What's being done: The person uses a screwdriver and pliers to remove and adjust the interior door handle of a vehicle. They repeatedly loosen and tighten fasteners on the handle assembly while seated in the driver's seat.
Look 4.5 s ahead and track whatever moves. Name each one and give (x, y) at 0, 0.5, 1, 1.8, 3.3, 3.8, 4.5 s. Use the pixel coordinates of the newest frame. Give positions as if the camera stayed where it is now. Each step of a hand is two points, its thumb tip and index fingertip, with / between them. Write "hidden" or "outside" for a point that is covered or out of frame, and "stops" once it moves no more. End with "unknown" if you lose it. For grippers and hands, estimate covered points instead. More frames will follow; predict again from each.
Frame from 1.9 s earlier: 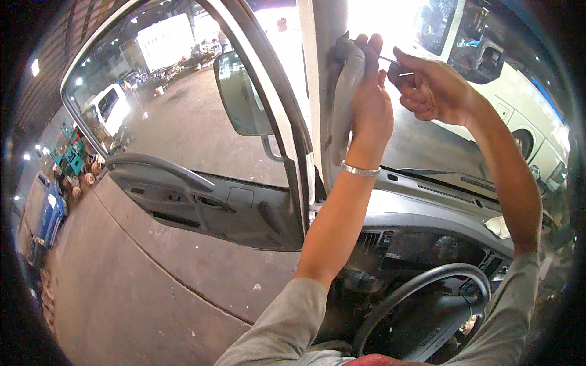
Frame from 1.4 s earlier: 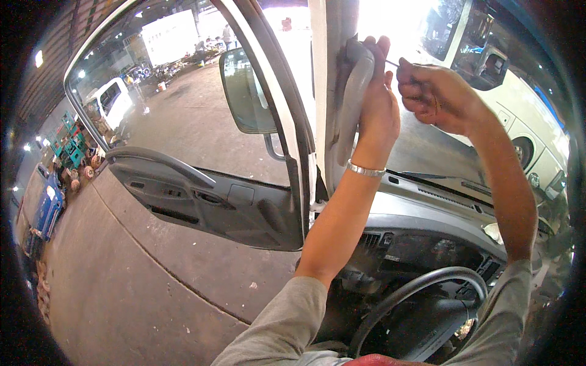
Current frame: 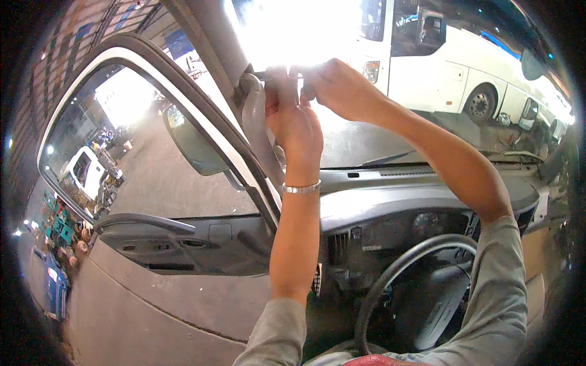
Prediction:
small metal hex key: (295, 77) hidden hidden hidden hidden (409, 321) (440, 320)
black-handled needle-nose pliers: hidden hidden hidden (502, 347) (536, 316) (503, 324) (508, 332)
left hand: (297, 77)/(281, 65) (329, 247)/(334, 232) (360, 258)/(364, 244) (332, 260)/(342, 250) (343, 270)/(352, 255) (416, 302)/(417, 310) (446, 324)/(443, 316)
right hand: (308, 85)/(306, 88) (425, 354)/(420, 336) (480, 341)/(481, 336) (499, 354)/(505, 349) unknown

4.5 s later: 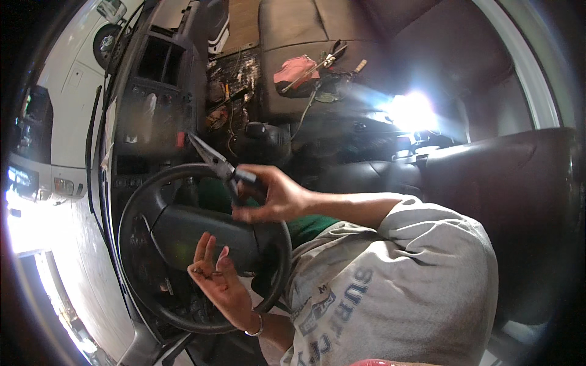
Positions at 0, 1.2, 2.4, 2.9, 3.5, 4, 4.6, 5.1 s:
small metal hex key: (211, 274) hidden hidden hidden hidden hidden hidden (221, 323)
black-handled needle-nose pliers: (229, 171) (351, 57) (345, 42) (350, 45) hidden hidden hidden hidden
black-handled slip-joint pliers: (331, 59) (331, 59) (331, 59) (331, 59) (324, 59) (319, 59) (137, 344) outside
left hand: (219, 259)/(210, 261) (163, 316)/(168, 311) (156, 322)/(153, 320) (158, 321)/(155, 319) (163, 315)/(175, 317) (163, 317)/(173, 311) (192, 341)/(195, 330) (223, 324)/(214, 313)
right hand: (240, 215)/(237, 193) (345, 65)/(340, 49) (354, 53)/(352, 39) (359, 49)/(351, 36) (330, 46)/(325, 43) (318, 21)/(315, 25) (203, 178)/(191, 169) (253, 309)/(226, 305)

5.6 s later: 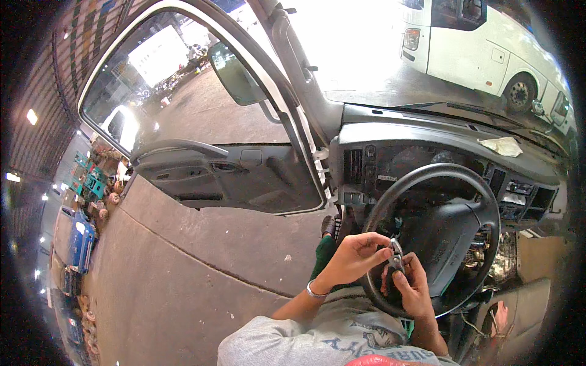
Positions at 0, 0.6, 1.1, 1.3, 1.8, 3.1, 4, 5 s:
small metal hex key: (385, 247) (372, 218) (358, 216) (352, 217) (356, 215) hidden hidden hidden
black-handled slip-joint pliers: (396, 259) (407, 258) (413, 252) (402, 265) (396, 260) (335, 66) (363, 118) (418, 133)
left hand: (387, 250)/(392, 239) (377, 227)/(388, 216) (356, 215)/(360, 198) (354, 215)/(355, 198) (353, 216)/(354, 200) (384, 216)/(364, 212) (386, 200)/(373, 195) (386, 172)/(375, 165)
right hand: (395, 271)/(396, 266) (403, 277)/(406, 274) (399, 288)/(407, 274) (396, 295)/(404, 281) (391, 296)/(395, 283) (343, 78)/(348, 68) (378, 123)/(373, 108) (424, 142)/(428, 131)

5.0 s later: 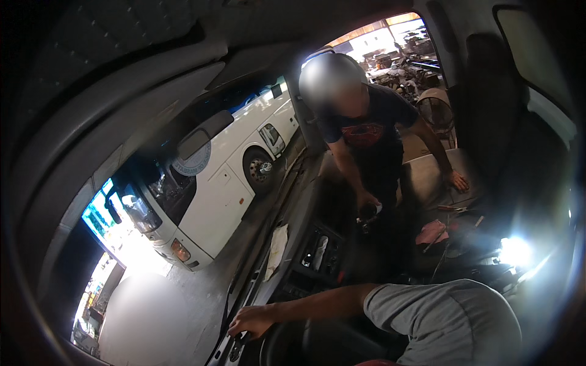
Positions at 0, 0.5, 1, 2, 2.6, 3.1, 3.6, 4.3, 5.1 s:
black-handled slip-joint pliers: (238, 346) (234, 337) (227, 339) (228, 341) (226, 341) (230, 344) (229, 342) (230, 345) (227, 347)
left hand: outside outside outside outside outside/(206, 364) outside stops
right hand: (248, 342)/(239, 336) (242, 339)/(233, 329) (237, 337)/(238, 325) (238, 344)/(242, 327) (236, 343)/(242, 325) (240, 347)/(238, 334) (242, 342)/(241, 328) (241, 344)/(240, 331) (238, 349)/(239, 335)

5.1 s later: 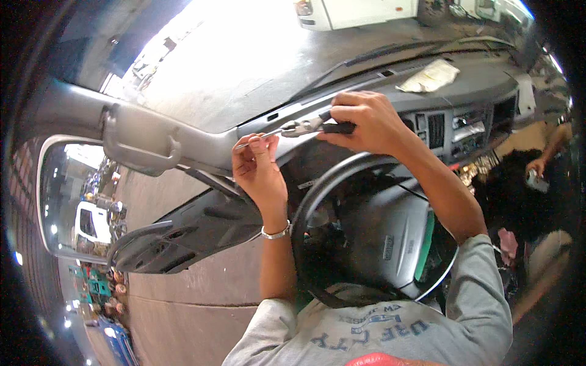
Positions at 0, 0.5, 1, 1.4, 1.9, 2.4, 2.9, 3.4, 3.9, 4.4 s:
small metal hex key: (259, 138) (204, 118) hidden hidden hidden hidden (187, 126) (189, 127) hidden hidden
black-handled slip-joint pliers: (311, 125) (232, 107) (216, 113) (221, 107) (224, 104) (219, 104) (211, 109) (215, 111) hidden hidden
left hand: (251, 141)/(253, 139) (190, 126)/(197, 118) (186, 126)/(185, 117) (174, 133)/(174, 120) (173, 135)/(174, 121) (172, 136)/(174, 124) (172, 136)/(175, 125) (173, 141)/(177, 131) (177, 145)/(165, 138) (174, 142)/(165, 138)
right hand: (321, 138)/(340, 122) (242, 114)/(255, 99) (228, 117)/(234, 102) (235, 107)/(243, 98) (237, 105)/(243, 95) (232, 103)/(237, 92) (222, 111)/(228, 96) (229, 116)/(235, 100) (214, 130)/(221, 118) (213, 137)/(220, 126)

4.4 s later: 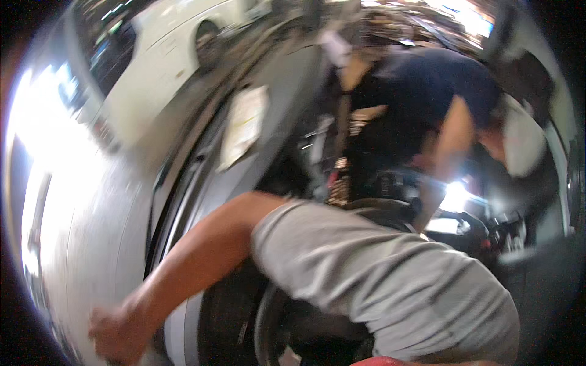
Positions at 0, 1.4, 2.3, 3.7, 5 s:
right hand: (128, 362)/(120, 345) outside/(114, 349) outside/(122, 353) (115, 358)/(106, 359) outside/(113, 358)

